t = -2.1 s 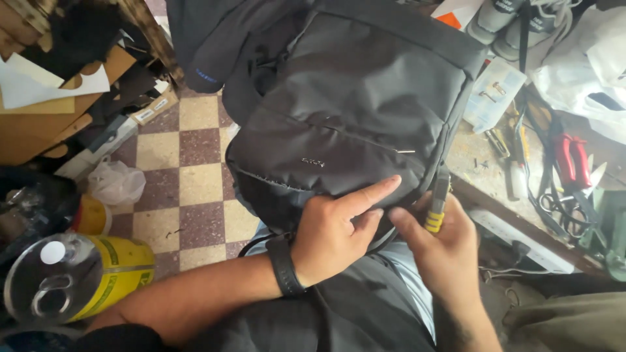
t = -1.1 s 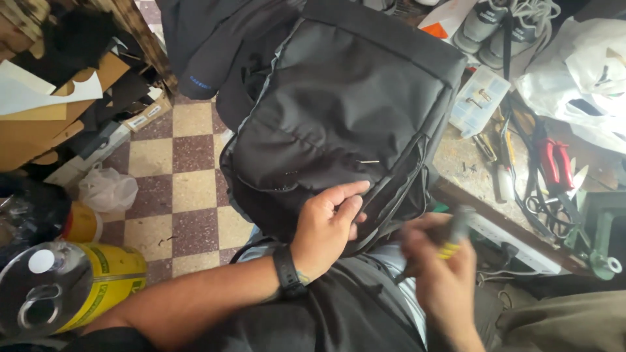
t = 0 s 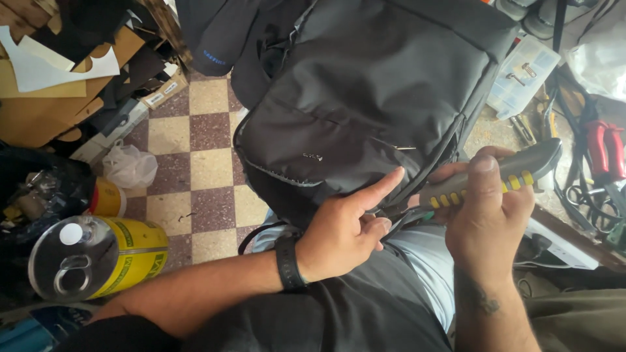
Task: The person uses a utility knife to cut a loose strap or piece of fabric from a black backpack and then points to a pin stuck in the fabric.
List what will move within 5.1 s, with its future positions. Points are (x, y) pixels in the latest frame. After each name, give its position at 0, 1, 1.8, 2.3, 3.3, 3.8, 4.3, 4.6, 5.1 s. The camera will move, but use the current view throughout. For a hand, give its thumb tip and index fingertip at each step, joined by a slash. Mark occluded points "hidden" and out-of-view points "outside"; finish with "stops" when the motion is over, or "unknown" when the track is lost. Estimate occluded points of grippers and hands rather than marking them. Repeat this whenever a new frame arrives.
black backpack: (370, 103) (370, 103) (372, 104) (368, 102) (377, 112) (375, 115) (367, 100) (362, 93) (365, 86)
gray and yellow utility knife: (484, 180) (491, 178) (492, 175) (525, 169) (472, 224) (461, 215) (465, 217) (455, 216) (580, 235)
left hand: (386, 223)/(400, 171) (385, 227)/(401, 171) (387, 231)/(400, 170) (383, 231)/(392, 167) (414, 217)/(404, 226) (383, 217)/(382, 217) (403, 249)/(391, 201) (413, 185)/(440, 196) (428, 188)/(419, 201)
right hand: (485, 156)/(468, 159) (505, 151)/(478, 165) (500, 153)/(477, 165) (551, 142)/(526, 154) (434, 225)/(449, 220) (427, 217)/(434, 209) (429, 216)/(436, 208) (418, 217)/(428, 203) outside/(566, 207)

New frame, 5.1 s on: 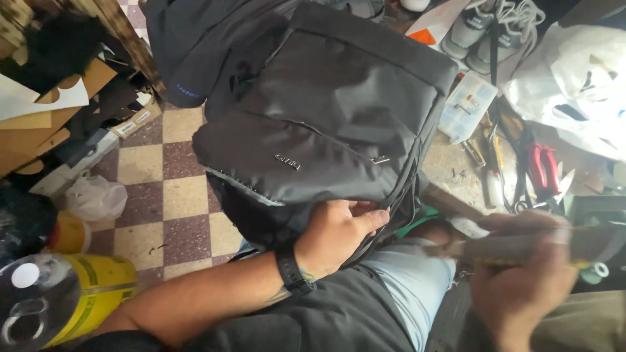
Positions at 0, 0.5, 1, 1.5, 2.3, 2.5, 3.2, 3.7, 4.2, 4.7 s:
black backpack: (328, 122) (337, 125) (340, 128) (341, 134) (340, 137) (341, 136) (340, 129) (341, 132) (337, 128) (332, 134)
gray and yellow utility knife: (514, 248) (485, 206) (473, 197) (473, 198) (476, 198) (478, 198) (421, 214) (432, 217) (446, 223) (431, 198)
left hand: (389, 212)/(382, 225) (388, 228)/(372, 245) (388, 233)/(373, 231) (387, 243)/(373, 240) (387, 248)/(371, 245) (387, 248)/(371, 249) (388, 219)/(380, 235) (396, 196)/(376, 193) (374, 219)/(378, 207) (325, 214)/(313, 224)
right hand: (559, 237)/(501, 224) (481, 200)/(477, 188) (466, 185)/(465, 178) (466, 187)/(449, 192) (469, 187)/(471, 179) (470, 187)/(467, 184) (388, 220)/(389, 221) (412, 228)/(404, 223) (416, 218)/(408, 220) (396, 204)/(409, 188)

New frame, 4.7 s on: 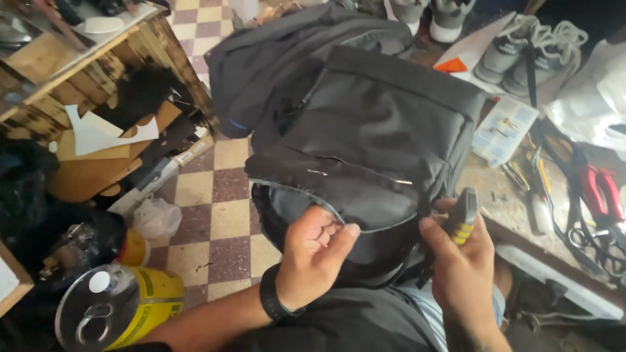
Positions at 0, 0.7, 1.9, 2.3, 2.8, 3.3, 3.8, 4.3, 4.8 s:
gray and yellow utility knife: (462, 217) (464, 191) (449, 194) (463, 234) (466, 256) (467, 258) (446, 261) (545, 263) (505, 202)
left hand: (354, 227)/(344, 236) (350, 249)/(354, 246) (427, 222)/(424, 223) (430, 249)/(431, 236) (418, 238)/(420, 225) (416, 244)/(408, 233) (427, 232)/(420, 237) (413, 222)/(409, 224) (413, 230)/(409, 230)
right hand: (426, 222)/(439, 207) (429, 188)/(438, 183) (407, 204)/(420, 184) (423, 237)/(439, 236) (429, 253)/(443, 256) (429, 253)/(442, 256) (413, 253)/(424, 266) (550, 254)/(520, 239) (503, 196)/(511, 185)

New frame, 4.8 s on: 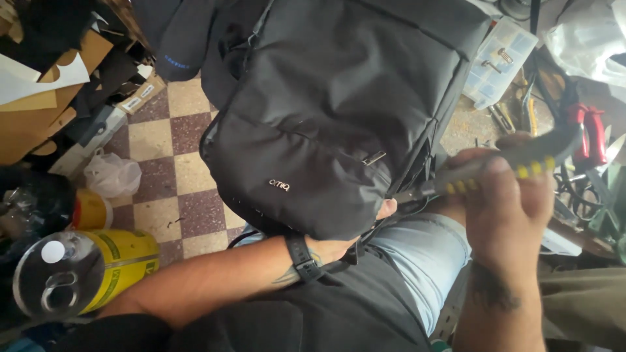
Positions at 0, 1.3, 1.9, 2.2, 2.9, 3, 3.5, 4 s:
black backpack: (337, 112) (341, 118) (342, 117) (340, 116) (334, 110) (334, 106) (336, 106) (333, 98)
gray and yellow utility knife: (494, 168) (491, 160) (479, 157) (482, 151) (438, 181) (443, 182) (439, 189) (434, 190)
left hand: (384, 192)/(380, 192) (387, 199)/(384, 194) (386, 203)/(383, 196) (388, 201)/(385, 192) (399, 205)/(398, 191) (397, 204)/(395, 189) (402, 204)/(401, 187) (416, 195)/(416, 174)
right hand: (494, 162)/(504, 146) (476, 158)/(494, 138) (453, 154)/(480, 138) (461, 151)/(483, 133) (399, 190)/(413, 186) (396, 197)/(415, 189) (401, 200)/(415, 189) (393, 193)/(409, 189)

